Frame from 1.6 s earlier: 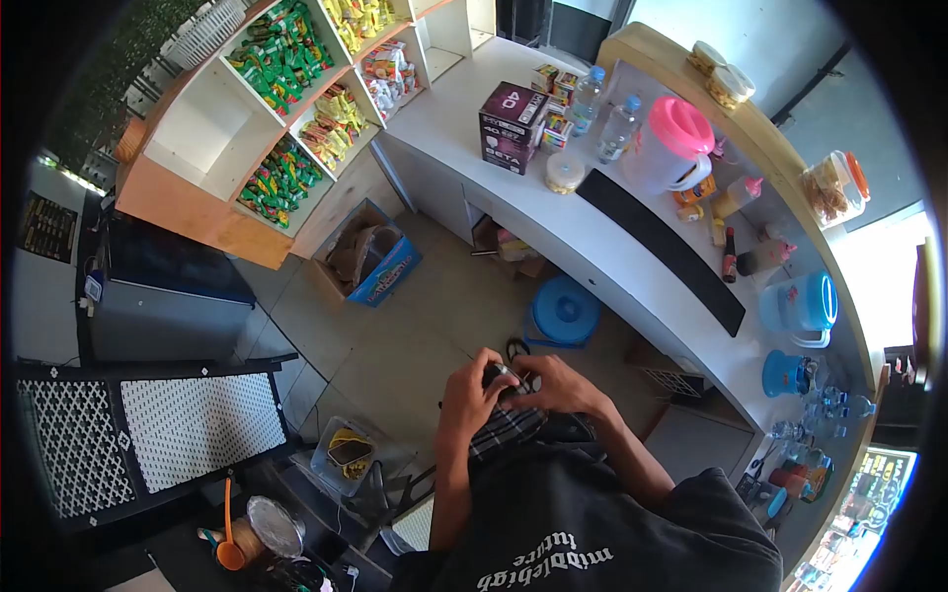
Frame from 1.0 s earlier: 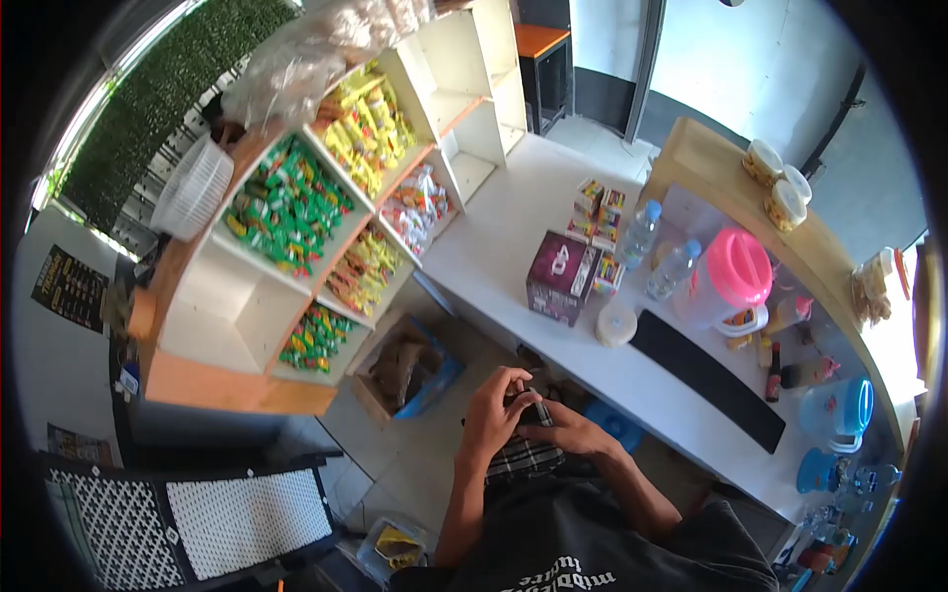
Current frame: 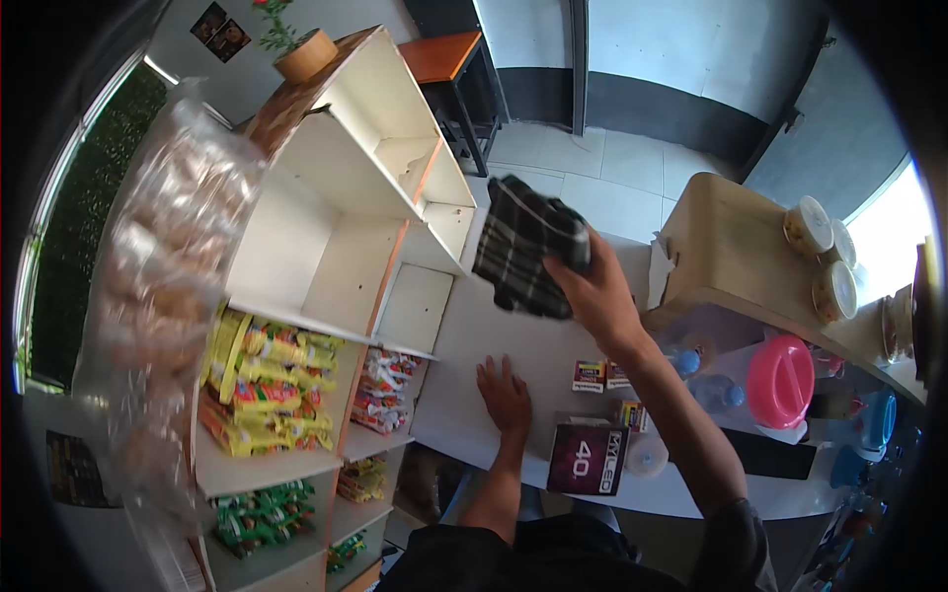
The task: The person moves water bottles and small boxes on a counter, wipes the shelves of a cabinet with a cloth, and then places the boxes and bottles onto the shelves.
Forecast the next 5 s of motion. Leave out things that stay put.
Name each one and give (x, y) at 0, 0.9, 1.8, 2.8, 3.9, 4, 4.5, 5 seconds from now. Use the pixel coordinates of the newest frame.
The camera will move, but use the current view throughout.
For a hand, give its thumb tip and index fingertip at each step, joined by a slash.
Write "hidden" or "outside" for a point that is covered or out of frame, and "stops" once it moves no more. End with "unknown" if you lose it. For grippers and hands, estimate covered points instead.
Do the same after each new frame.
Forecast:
black plaid cloth: (529, 249) (379, 178) (355, 163) (319, 125) (386, 151) (381, 166) (452, 187) (433, 236)
right hand: (545, 262)/(541, 225) (393, 203)/(367, 197) (357, 163)/(346, 170) (312, 153)/(292, 112) (405, 165)/(379, 164) (403, 180)/(371, 183) (471, 204)/(441, 185) (443, 256)/(421, 250)

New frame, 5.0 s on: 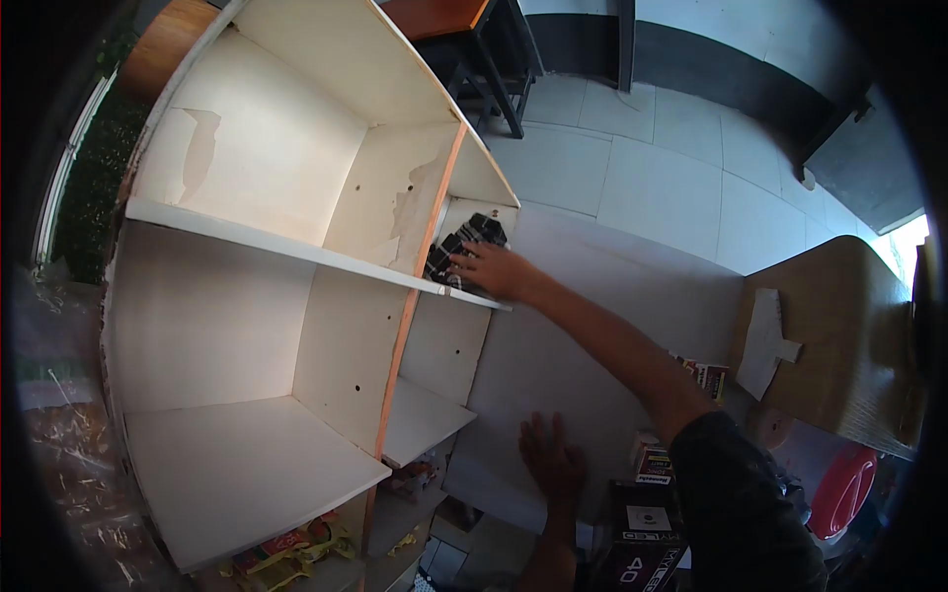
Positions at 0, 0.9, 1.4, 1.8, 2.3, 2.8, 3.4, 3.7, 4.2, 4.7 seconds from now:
black plaid cloth: (462, 249) (461, 227) (465, 167) (457, 223) (443, 272) (449, 274) (461, 239) (479, 254) (496, 382) (319, 325)
right hand: (477, 276)/(447, 269) (470, 240)/(449, 238) (470, 190)/(460, 181) (467, 232)/(446, 216) (419, 274)/(423, 272) (462, 289)/(444, 276) (477, 254)/(456, 244) (499, 288)/(490, 285) (539, 363)/(473, 357) (356, 345)/(315, 332)

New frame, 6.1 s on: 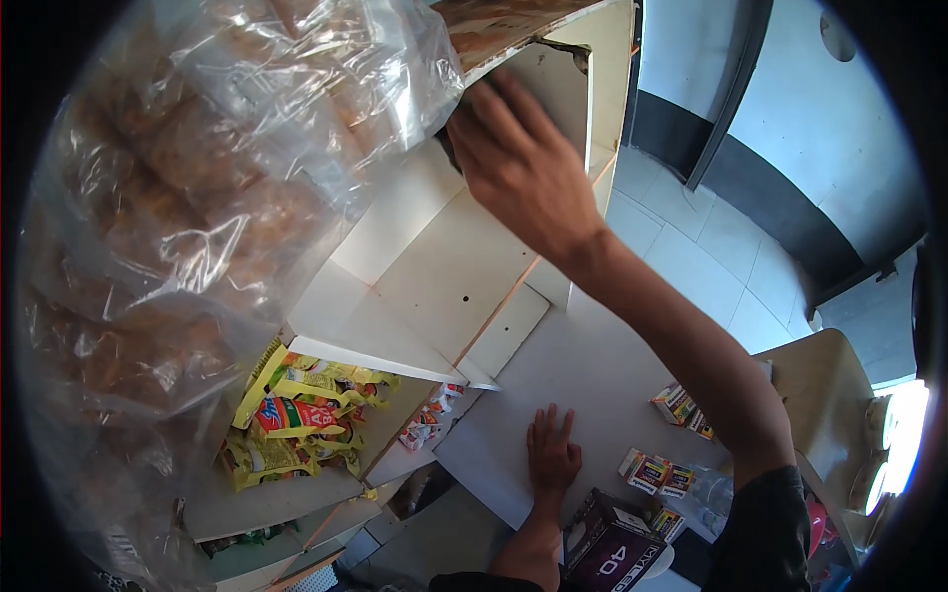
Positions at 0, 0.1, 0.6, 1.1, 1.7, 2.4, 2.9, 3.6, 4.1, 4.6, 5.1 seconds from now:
black plaid cloth: (452, 141) (452, 136) (452, 233) (434, 182) (433, 184) (508, 311) (513, 308) (506, 303) (471, 352) (465, 347) (491, 322)
right hand: (477, 152)/(466, 120) (475, 138)/(461, 102) (482, 272)/(457, 242) (445, 218)/(440, 147) (455, 219)/(401, 180) (516, 356)/(491, 337) (520, 324)/(499, 302) (491, 318)/(478, 301) (458, 348)/(442, 330) (459, 353)/(445, 328) (454, 335)/(440, 320)

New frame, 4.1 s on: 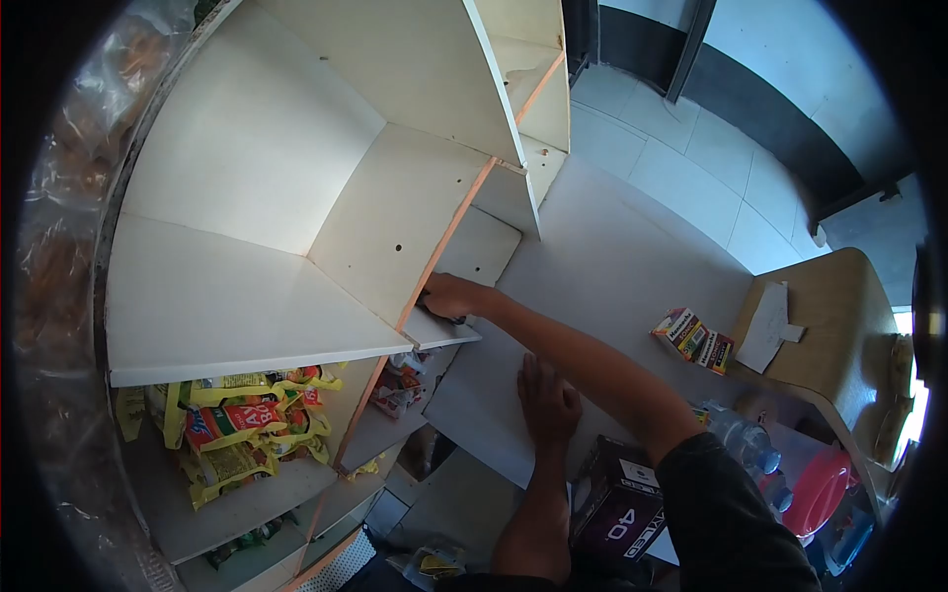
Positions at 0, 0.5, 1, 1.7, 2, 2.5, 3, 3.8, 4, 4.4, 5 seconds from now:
black plaid cloth: (437, 303) (428, 299) (454, 267) (491, 223) (483, 203) (468, 234) (449, 268) (471, 247) (472, 244) (468, 284) (471, 277)
right hand: (420, 302)/(402, 284) (422, 307)/(403, 281) (417, 287)/(398, 274) (486, 240)/(464, 217) (481, 225)/(455, 196) (467, 254)/(449, 224) (466, 295)/(433, 274) (486, 282)/(459, 248) (473, 278)/(454, 241) (495, 305)/(460, 289) (481, 301)/(458, 279)

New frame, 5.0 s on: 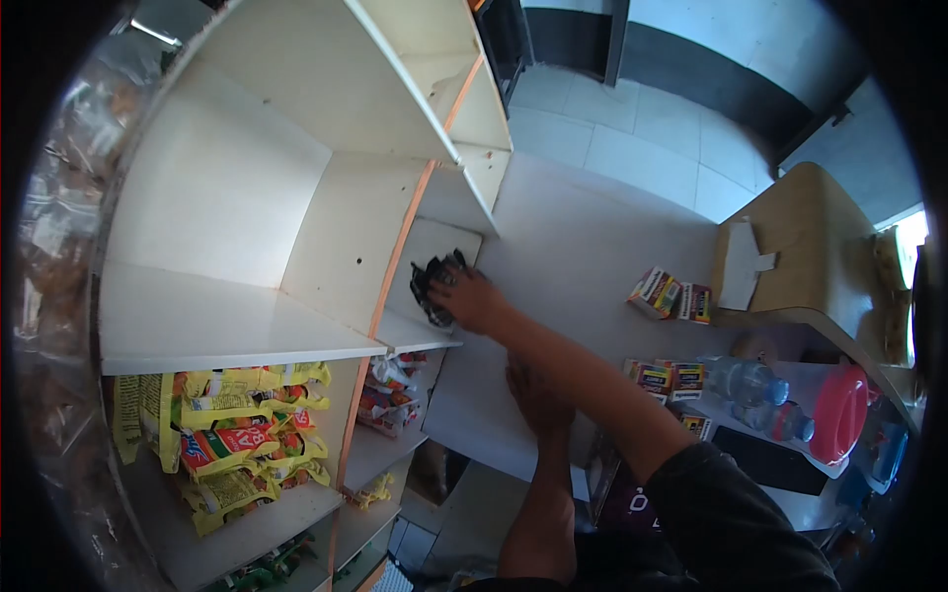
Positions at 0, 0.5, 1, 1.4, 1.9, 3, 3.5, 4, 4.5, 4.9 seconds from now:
black plaid cloth: (440, 286) (489, 335) (571, 433) (602, 510) (716, 544) (739, 475) stops
clear water bottle with blue cap: (779, 422) (779, 422) (779, 422) (779, 422) (779, 422) (779, 422) (781, 428) (820, 479) hidden (365, 335)
left hand: (566, 373)/(540, 348) (569, 373)/(535, 349) (499, 411)/(502, 383) (566, 560)/(557, 507) (695, 590)/(710, 548) (731, 495)/(735, 470) (766, 439)/(773, 394) (801, 491)/(814, 444) (797, 565)/(804, 528) (521, 349)/(365, 233)
right hand: (456, 308)/(429, 291) (509, 352)/(500, 338) (602, 474)/(601, 428) (640, 551)/(654, 512) (743, 573)/(750, 555) (756, 488)/(773, 483) (757, 434)/(793, 415) (794, 475)/(828, 457) (788, 549)/(871, 498) (455, 332)/(482, 207)

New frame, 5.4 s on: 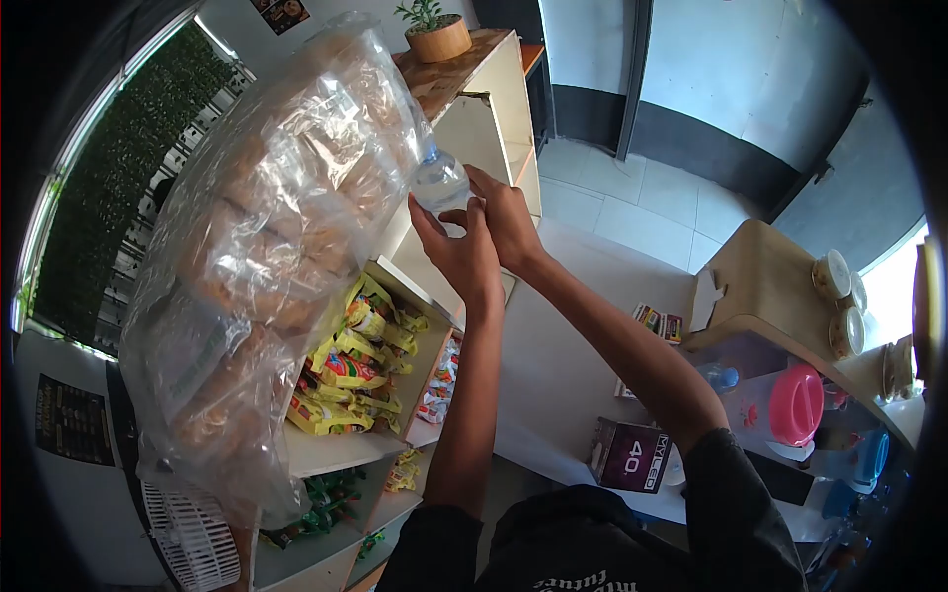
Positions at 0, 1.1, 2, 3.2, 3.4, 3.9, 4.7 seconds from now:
clear water bottle with blue cap: (440, 184) (419, 202) (410, 199) (410, 199) (410, 199) (410, 199) hidden
clear water bottle with blue cap: (717, 379) (717, 379) hidden (730, 348) (714, 308) (478, 219) (403, 217)
left hand: (474, 197)/(417, 190) (423, 219)/(404, 210) (683, 371)/(678, 356) (724, 376)/(720, 334) (720, 357)/(692, 301) (502, 259)/(439, 232) (429, 235)/(404, 231)
right hand: (454, 211)/(463, 175) (412, 224)/(425, 186) (711, 368)/(718, 351) (729, 377)/(753, 348) (711, 353)/(735, 309) (487, 268)/(495, 221) (398, 238)/(409, 202)

